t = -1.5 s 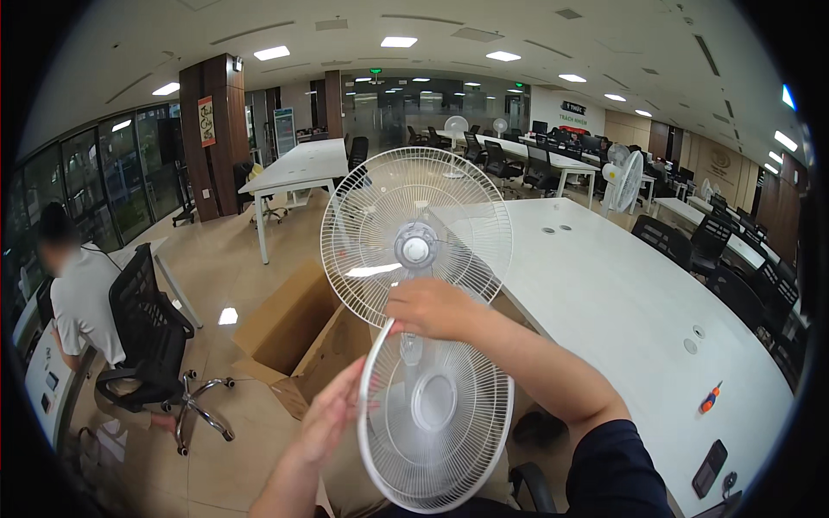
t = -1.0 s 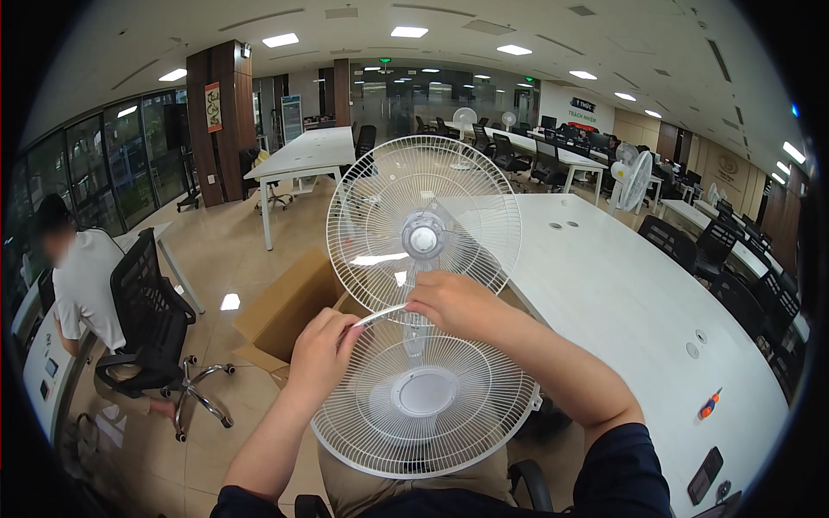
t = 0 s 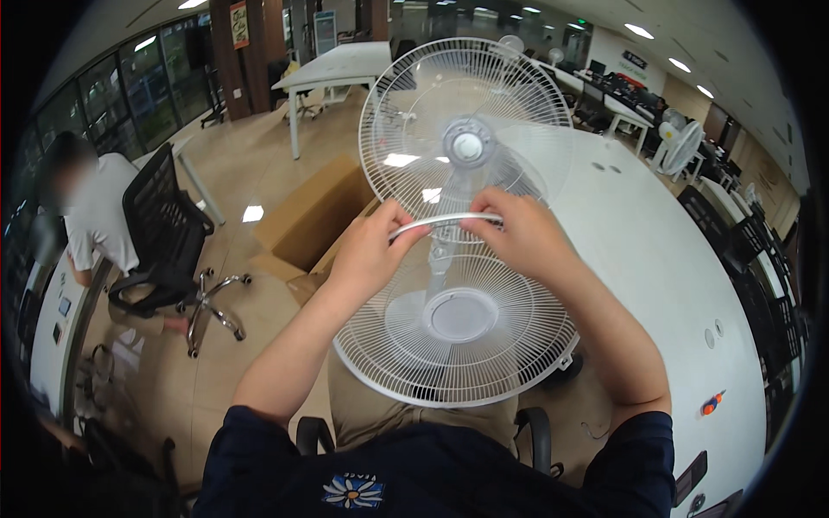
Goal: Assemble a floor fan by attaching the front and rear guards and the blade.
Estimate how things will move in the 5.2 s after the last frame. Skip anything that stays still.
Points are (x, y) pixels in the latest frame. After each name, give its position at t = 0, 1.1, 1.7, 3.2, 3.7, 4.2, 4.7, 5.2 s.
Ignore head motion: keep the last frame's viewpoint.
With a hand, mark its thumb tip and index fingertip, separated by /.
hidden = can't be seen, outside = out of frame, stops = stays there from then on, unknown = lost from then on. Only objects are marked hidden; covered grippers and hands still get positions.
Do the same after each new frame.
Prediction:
white front fan guard: (460, 313) (464, 315) (464, 318) (467, 312) (466, 309) (469, 312) (473, 313) (478, 310)
left hand: (423, 231)/(405, 230) (432, 243)/(421, 238) (435, 246)/(425, 238) (420, 232)/(405, 223) (423, 229)/(419, 220) (432, 257)/(442, 244) (458, 344)/(465, 321) (483, 323)/(483, 288)
right hand: (466, 224)/(481, 221) (447, 231)/(437, 219) (449, 234)/(439, 222) (436, 231)/(447, 216) (438, 227)/(450, 217) (397, 222)/(443, 233) (398, 218)/(454, 237) (387, 215)/(439, 223)

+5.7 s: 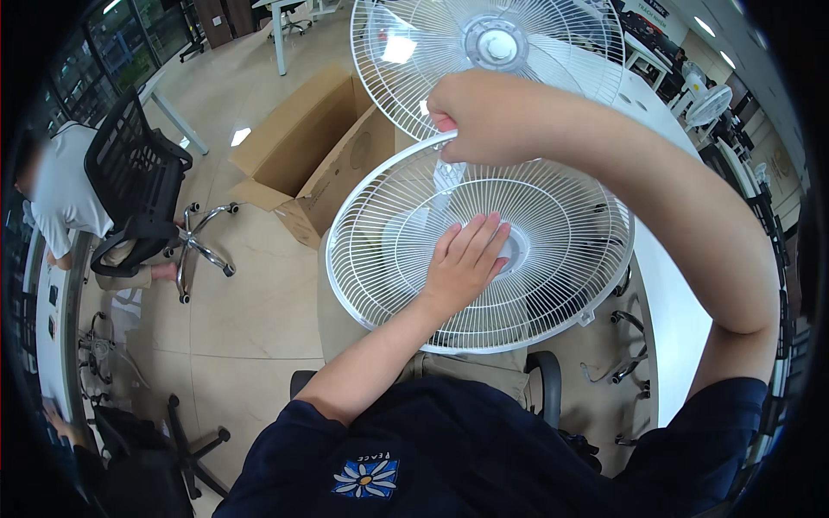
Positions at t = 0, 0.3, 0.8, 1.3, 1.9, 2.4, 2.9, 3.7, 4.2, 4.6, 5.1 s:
left hand: (503, 260)/(506, 227) (505, 261)/(508, 230) (507, 258)/(512, 227) (404, 190)/(393, 160) (371, 161)/(367, 159) (374, 164)/(363, 169) (415, 160)/(394, 142) (514, 144)/(509, 136) (516, 141)/(496, 134) (528, 141)/(497, 135) (528, 144)/(492, 134)
right hand: (451, 158)/(467, 134) (467, 160)/(474, 148) (466, 145)/(469, 126) (470, 123)/(467, 98) (523, 129)/(535, 118) (569, 154)/(564, 142) (551, 161)/(569, 152) (533, 157)/(549, 152) (541, 160)/(555, 151) (583, 175)/(590, 172) (597, 216)/(601, 212)

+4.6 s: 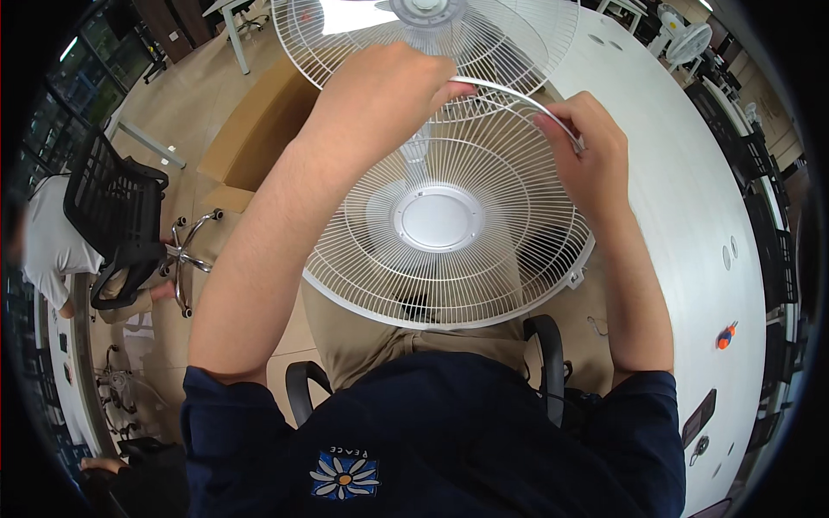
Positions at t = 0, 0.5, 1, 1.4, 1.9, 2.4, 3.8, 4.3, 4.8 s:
white front fan guard: (438, 216) (436, 221) (444, 225) (407, 217) (388, 223) (376, 218) (455, 241) (465, 245) (468, 234)
left hand: (466, 91)/(432, 91) (465, 94)/(425, 92) (463, 103)/(424, 99) (359, 87)/(333, 91) (333, 97)/(313, 97) (277, 98)/(265, 102) (281, 213)/(292, 202) (270, 240)/(244, 195) (252, 247)/(225, 188)
right hand: (539, 119)/(548, 115) (567, 163)/(571, 158) (569, 182)/(584, 195) (538, 253)/(528, 244) (499, 253)/(496, 256) (486, 265)/(494, 247) (630, 258)/(632, 205) (611, 256)/(609, 213) (621, 251)/(640, 216)

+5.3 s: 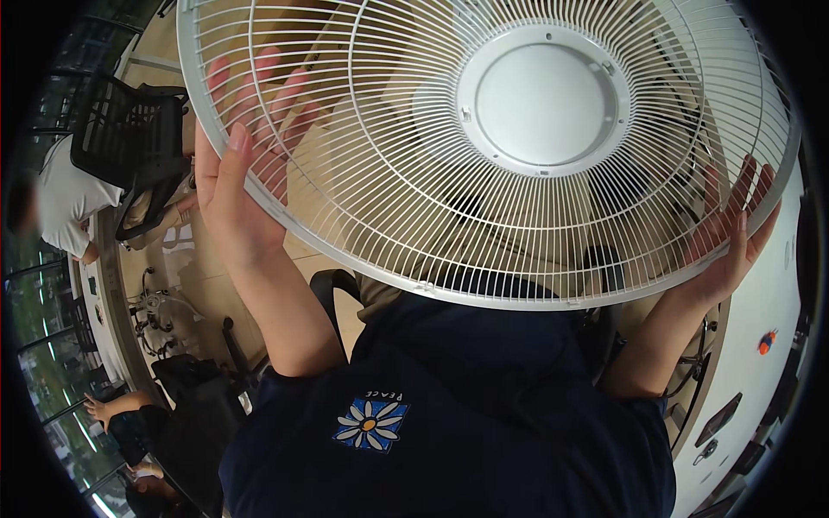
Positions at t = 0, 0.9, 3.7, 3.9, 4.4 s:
white front fan guard: (541, 100) (525, 111) (765, 136) (768, 137) (776, 136)
left hand: (239, 125)/(228, 71) (228, 119)/(254, 91) (466, 174)/(472, 160) (470, 178)/(475, 163) (470, 179)/(473, 164)
right hand: (741, 210)/(769, 182) (731, 205)/(761, 174) (773, 202)/(767, 194) (785, 210)/(765, 197) unknown

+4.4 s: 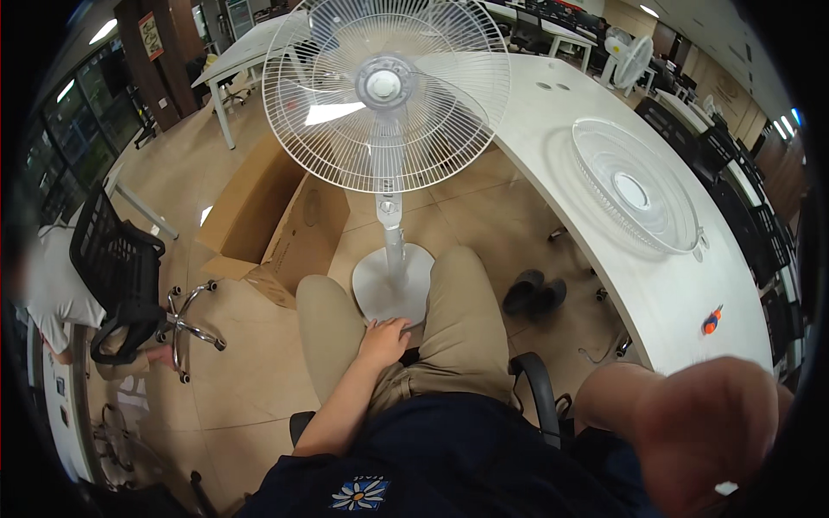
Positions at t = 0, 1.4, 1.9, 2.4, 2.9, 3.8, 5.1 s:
white blade lock cap: (382, 84) (382, 84) (382, 84) (382, 84) (382, 84) (382, 84) (401, 81)
left hand: (408, 336)/(408, 324) (406, 338)/(406, 328) (408, 339)/(409, 329) (384, 292)/(381, 276) (303, 158)/(297, 151) (312, 171)/(308, 160) (391, 110)/(406, 90)
right hand: (728, 416)/(729, 376) (741, 282)/(738, 259) (728, 265)/(726, 223) (476, 220)/(470, 220) (475, 184)/(485, 174) (488, 129)/(497, 113) (460, 108)/(459, 95)

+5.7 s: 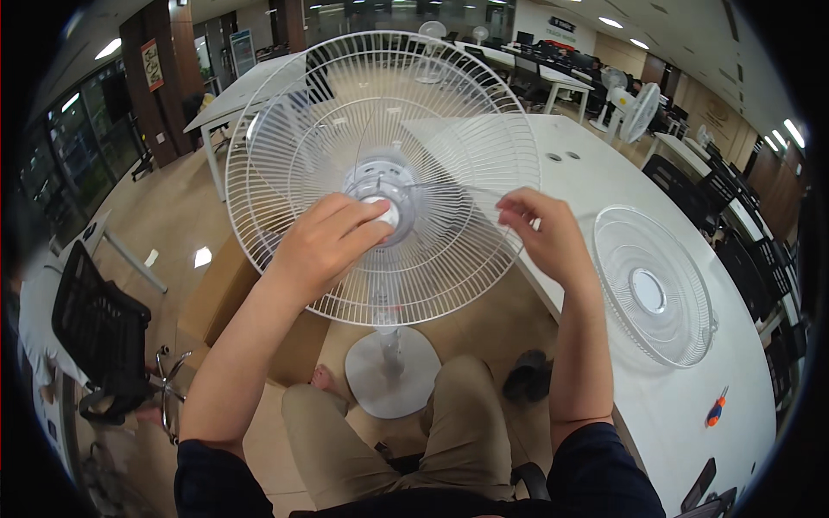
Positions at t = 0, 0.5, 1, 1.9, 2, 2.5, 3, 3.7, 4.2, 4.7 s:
clear plastic fan blade: (382, 207) (382, 204) (384, 199) (391, 199) (389, 197) (418, 187) (416, 184) (362, 218) stops
white blade lock cap: (381, 214) (380, 214) (381, 209) (388, 206) (385, 208) (372, 218) (360, 228) stops
open cardboard box: (246, 317) (246, 317) (246, 317) (246, 317) (246, 317) (246, 317) (246, 317) (283, 305) (296, 290) (302, 289)
left hand: (373, 240)/(381, 226) (378, 237)/(379, 225) (375, 236)/(381, 225) (381, 238)/(396, 223) (384, 236)/(397, 221) (418, 217)/(425, 205) (300, 299)/(282, 287) (291, 317)/(291, 314) (332, 305)/(333, 299) (331, 320)/(332, 309)
right hand: (507, 217)/(504, 206) (437, 284)/(440, 270) (453, 272)/(452, 263) (472, 223)/(471, 218) (465, 198)/(464, 190) (445, 213)/(438, 186) (435, 215)/(436, 178) (453, 401)/(459, 387) (456, 394)/(461, 383) (459, 392)/(463, 384)

